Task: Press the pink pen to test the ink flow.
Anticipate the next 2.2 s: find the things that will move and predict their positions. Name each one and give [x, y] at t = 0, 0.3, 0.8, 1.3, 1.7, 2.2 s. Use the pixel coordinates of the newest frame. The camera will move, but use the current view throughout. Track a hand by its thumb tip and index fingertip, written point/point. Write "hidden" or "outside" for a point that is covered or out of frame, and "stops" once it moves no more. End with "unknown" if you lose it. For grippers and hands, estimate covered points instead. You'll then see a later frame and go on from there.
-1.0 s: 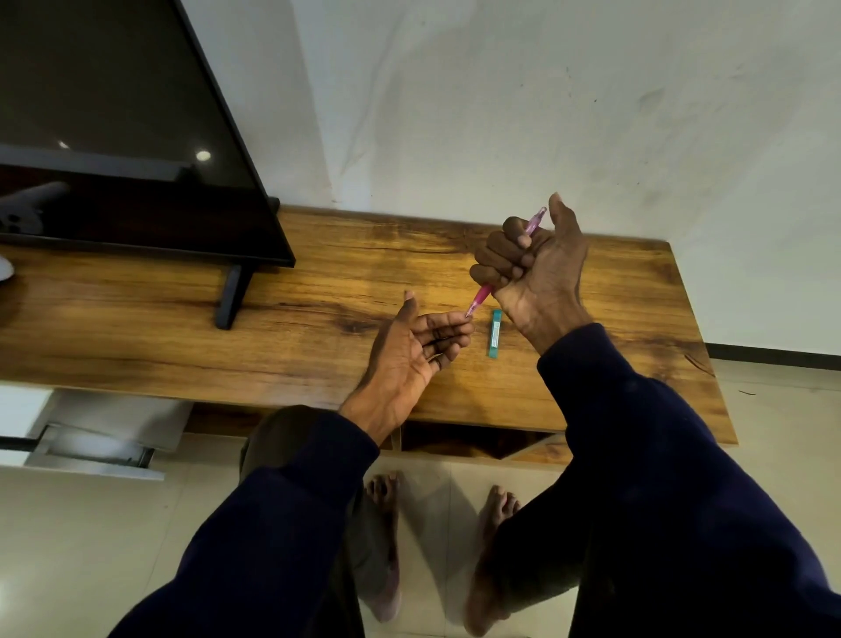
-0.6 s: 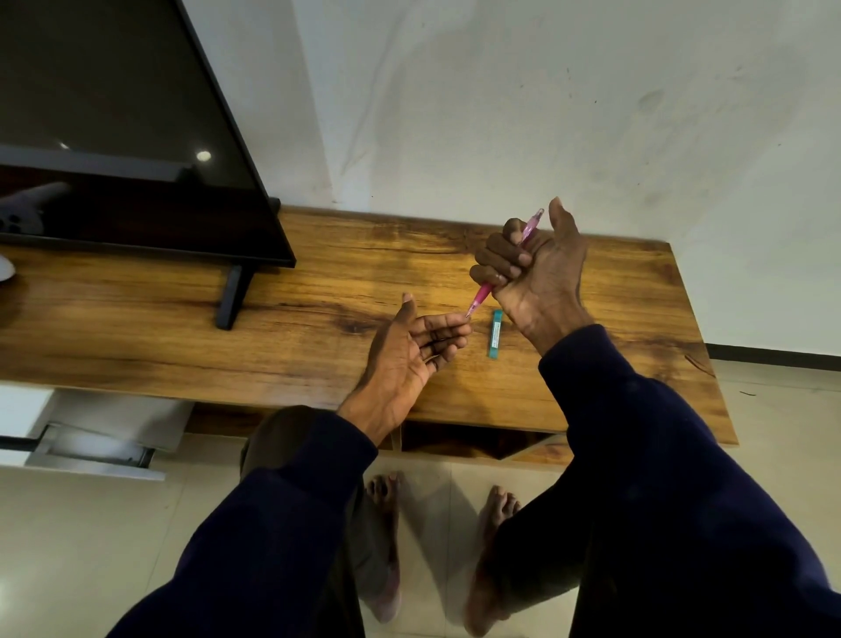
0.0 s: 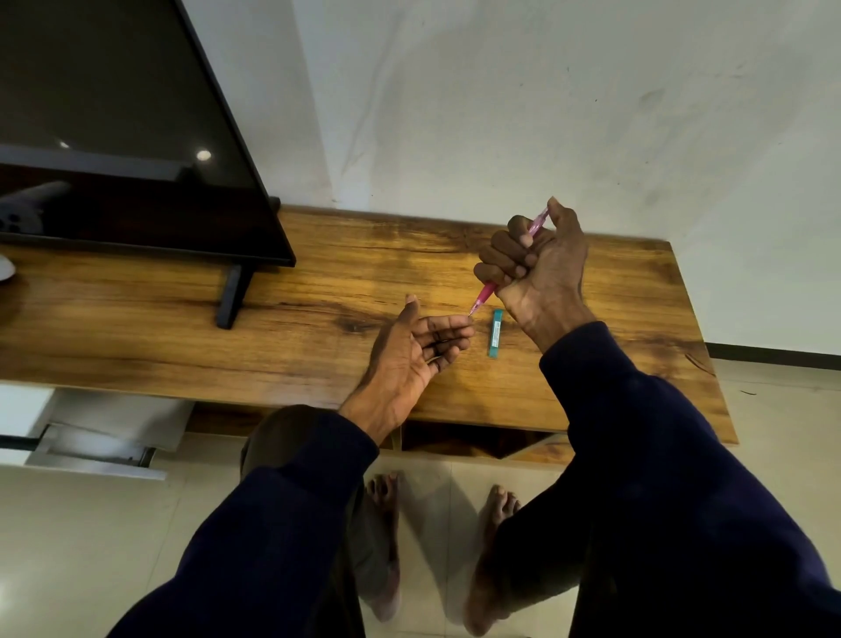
pink pen: [509, 262] [504, 261] [474, 260] [461, 285] [440, 308] [438, 320]
small teal lead case: [495, 334] [495, 334] [495, 334] [495, 334] [495, 334] [477, 322]
left hand: [413, 299]/[463, 326] [413, 297]/[463, 325] [438, 310]/[447, 318] [447, 316]/[445, 309] [438, 329]/[433, 323] [439, 336]/[431, 329]
right hand: [543, 206]/[529, 248] [541, 202]/[514, 242] [472, 245]/[463, 233] [459, 273]/[458, 268] [486, 304]/[488, 293] [477, 326]/[479, 300]

